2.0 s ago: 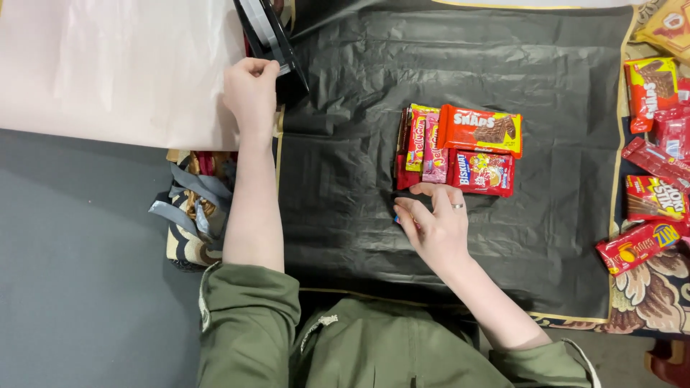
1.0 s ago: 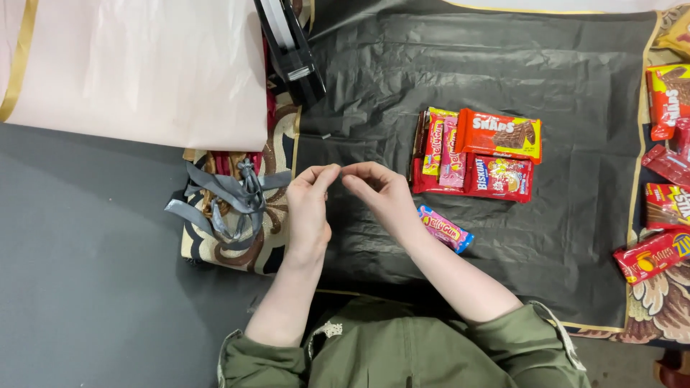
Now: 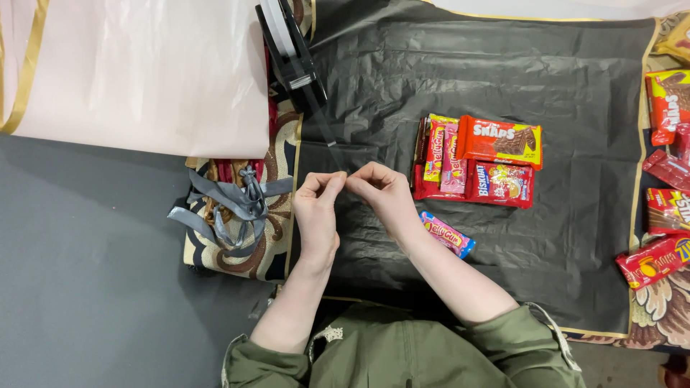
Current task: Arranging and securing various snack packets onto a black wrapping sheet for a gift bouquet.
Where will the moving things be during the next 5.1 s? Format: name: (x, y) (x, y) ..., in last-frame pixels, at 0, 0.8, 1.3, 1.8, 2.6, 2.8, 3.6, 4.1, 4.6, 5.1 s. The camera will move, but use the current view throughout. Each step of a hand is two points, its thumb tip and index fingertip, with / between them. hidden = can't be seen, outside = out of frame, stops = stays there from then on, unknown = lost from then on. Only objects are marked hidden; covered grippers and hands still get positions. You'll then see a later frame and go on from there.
strip of clear tape: (328, 136) (336, 153) (338, 158) (452, 145) (470, 119) (469, 118) (468, 118) (464, 122) (464, 129) (465, 128)
left hand: (349, 175)/(348, 179) (310, 91)/(309, 94) (319, 99)/(317, 98) (438, 99)/(432, 84) (446, 110)/(445, 101) (445, 112)/(444, 104) (445, 100)/(449, 108) (442, 131)/(445, 114) (432, 141)/(427, 127) (439, 156)/(427, 143)
right hand: (348, 181)/(347, 182) (356, 202)/(355, 204) (352, 206)/(351, 211) (472, 196)/(469, 200) (502, 127)/(500, 140) (498, 126)/(496, 137) (495, 121)/(489, 129) (493, 125)/(487, 136) (498, 142)/(493, 153) (498, 128)/(493, 137)

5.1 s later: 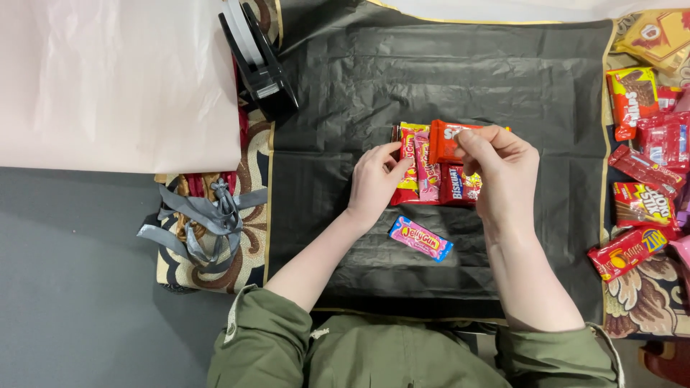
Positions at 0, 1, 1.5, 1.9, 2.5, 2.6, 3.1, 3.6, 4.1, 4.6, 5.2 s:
strip of clear tape: (432, 135) (432, 150) (440, 139) (435, 169) (430, 183) (429, 184) (422, 187) stops
left hand: (412, 162)/(401, 148) (422, 156)/(412, 147) (419, 157)/(418, 143) (419, 157)/(416, 143) (416, 149)/(416, 138) (413, 145)/(416, 136) (401, 193)/(402, 184) (407, 190)/(401, 184) (424, 205)/(413, 200) (422, 201)/(412, 197) (420, 201)/(410, 193)
right hand: (464, 134)/(460, 143) (460, 165)/(459, 171) (475, 135)/(473, 143) (456, 195)/(452, 201) (442, 218)/(437, 220) (441, 219)/(436, 221) (438, 223)/(432, 225) (434, 223)/(430, 225) (430, 225)/(426, 228) stops

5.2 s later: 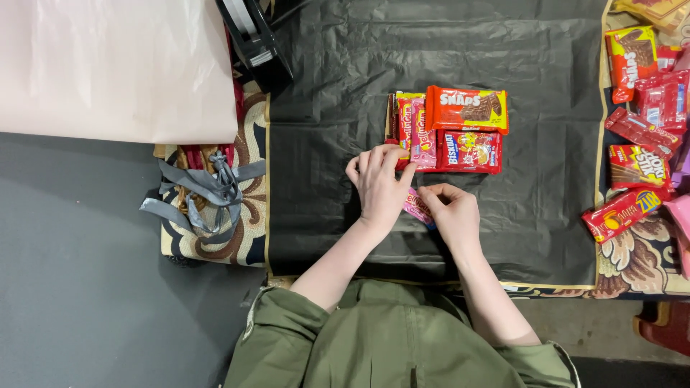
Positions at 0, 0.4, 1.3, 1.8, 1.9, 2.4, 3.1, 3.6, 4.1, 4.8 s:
blue and pink JellyGum packet: (417, 206) (417, 206) (417, 206) (417, 206) (417, 206) (417, 206) (416, 210) (422, 135) stops
left hand: (416, 166)/(406, 157) (412, 189)/(421, 182) (404, 187)/(417, 178) (405, 187)/(413, 177) (404, 188)/(413, 177) (399, 184)/(410, 168) (388, 204)/(390, 201) (417, 124)/(408, 108) (429, 146)/(429, 115) (426, 156)/(429, 115)
right hand: (422, 191)/(421, 193) (420, 186)/(420, 193) (420, 185)/(425, 192) (425, 184)/(420, 175) (424, 186)/(419, 176) (428, 187)/(418, 175) (430, 224)/(435, 214) (433, 158)/(440, 147) (446, 146)/(455, 122) (443, 150)/(455, 112)

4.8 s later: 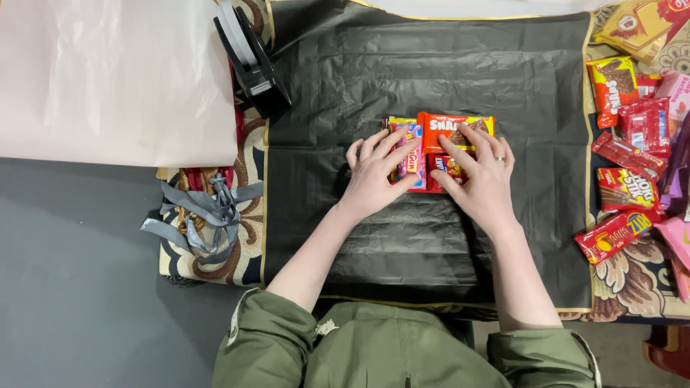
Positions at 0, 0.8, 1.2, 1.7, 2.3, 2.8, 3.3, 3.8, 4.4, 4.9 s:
strip of clear tape: hidden hidden hidden hidden (258, 92) (283, 142) (290, 150) (292, 147) (306, 150) (429, 128)
left hand: (416, 180)/(418, 141) (400, 182)/(391, 185) (405, 171)/(400, 148) (249, 81)/(253, 76) (264, 96)/(262, 108) (301, 174)/(301, 179) (265, 100)/(266, 105) (270, 99)/(270, 100) (290, 110)/(291, 107) (410, 101)/(409, 96)
right hand: (432, 174)/(441, 139) (407, 176)/(414, 131) (402, 178)/(413, 132) (428, 162)/(431, 144) (379, 195)/(373, 183) (308, 184)/(307, 186) (311, 188)/(310, 190) (315, 186)/(313, 190) (322, 189)/(320, 194) (455, 159)/(450, 163)

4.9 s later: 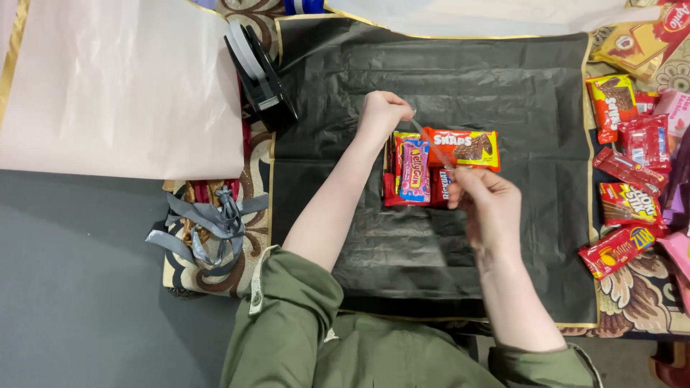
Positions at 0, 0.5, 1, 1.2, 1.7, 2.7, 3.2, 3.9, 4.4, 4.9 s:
strip of clear tape: (431, 142) (431, 130) (430, 124) (431, 125) (430, 139) (424, 172) (424, 178) (419, 181) stops
left hand: (412, 116)/(412, 110) (412, 124)/(402, 119) (410, 127)/(403, 118) (416, 123)/(418, 124) (414, 150)/(413, 134) (417, 195)/(419, 173) (409, 188)/(412, 173) (415, 190)/(417, 177) (411, 198)/(416, 179) (408, 206)/(414, 190)
right hand: (458, 172)/(453, 177) (449, 131)/(448, 137) (446, 117)/(446, 125) (448, 118)/(447, 127) (446, 136)/(447, 146) (439, 183)/(438, 189) (437, 193)/(436, 198) (430, 201)/(430, 206) (423, 208)/(422, 214) (421, 207)/(420, 212)

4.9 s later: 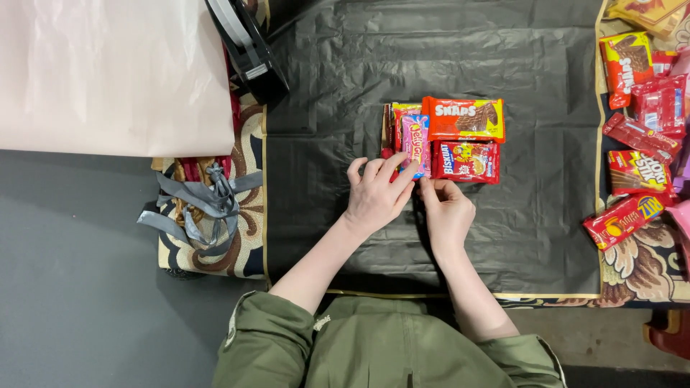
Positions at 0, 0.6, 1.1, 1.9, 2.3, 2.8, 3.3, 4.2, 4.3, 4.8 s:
left hand: (411, 179)/(418, 161) (419, 148)/(426, 123) (421, 150)/(422, 118) (410, 186)/(384, 125) (410, 185)/(385, 131) (411, 185)/(389, 131) (411, 184)/(388, 132) (412, 184)/(390, 133) (413, 184)/(391, 133) (396, 186)/(386, 131)
right hand: (425, 179)/(424, 185) (424, 181)/(425, 187) (421, 181)/(423, 187) (513, 191)/(507, 185) (498, 197)/(502, 177) (495, 199)/(495, 176) (497, 196)/(510, 166) (486, 197)/(495, 170) (486, 197)/(495, 170) (502, 194)/(513, 168)

